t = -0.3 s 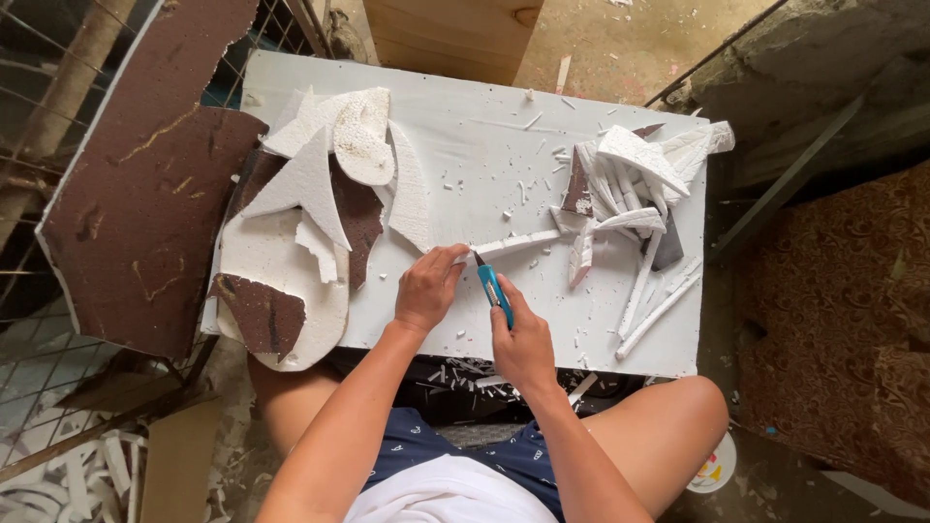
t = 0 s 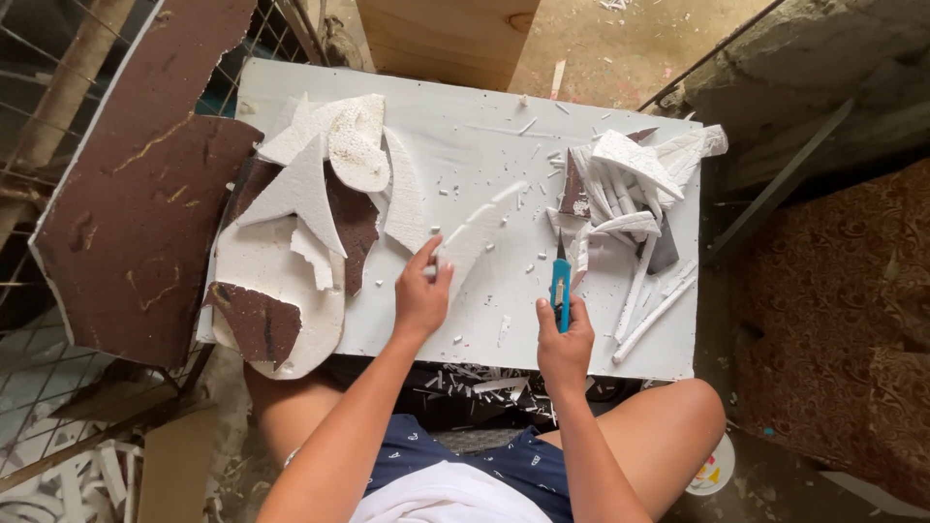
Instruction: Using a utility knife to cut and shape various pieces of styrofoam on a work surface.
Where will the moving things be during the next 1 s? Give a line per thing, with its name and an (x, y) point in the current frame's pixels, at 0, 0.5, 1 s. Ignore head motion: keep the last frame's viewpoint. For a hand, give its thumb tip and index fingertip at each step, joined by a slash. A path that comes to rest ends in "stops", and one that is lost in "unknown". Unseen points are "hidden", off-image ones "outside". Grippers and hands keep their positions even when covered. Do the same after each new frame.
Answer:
blue utility knife: (561, 288) (513, 283) (521, 269)
long triangular white styrofoam piece: (471, 240) (484, 264) (464, 271)
left hand: (451, 270)/(442, 242) (471, 291)/(462, 274) (458, 270)/(435, 241)
right hand: (545, 305)/(550, 297) (496, 300)/(508, 289) (505, 282)/(508, 279)

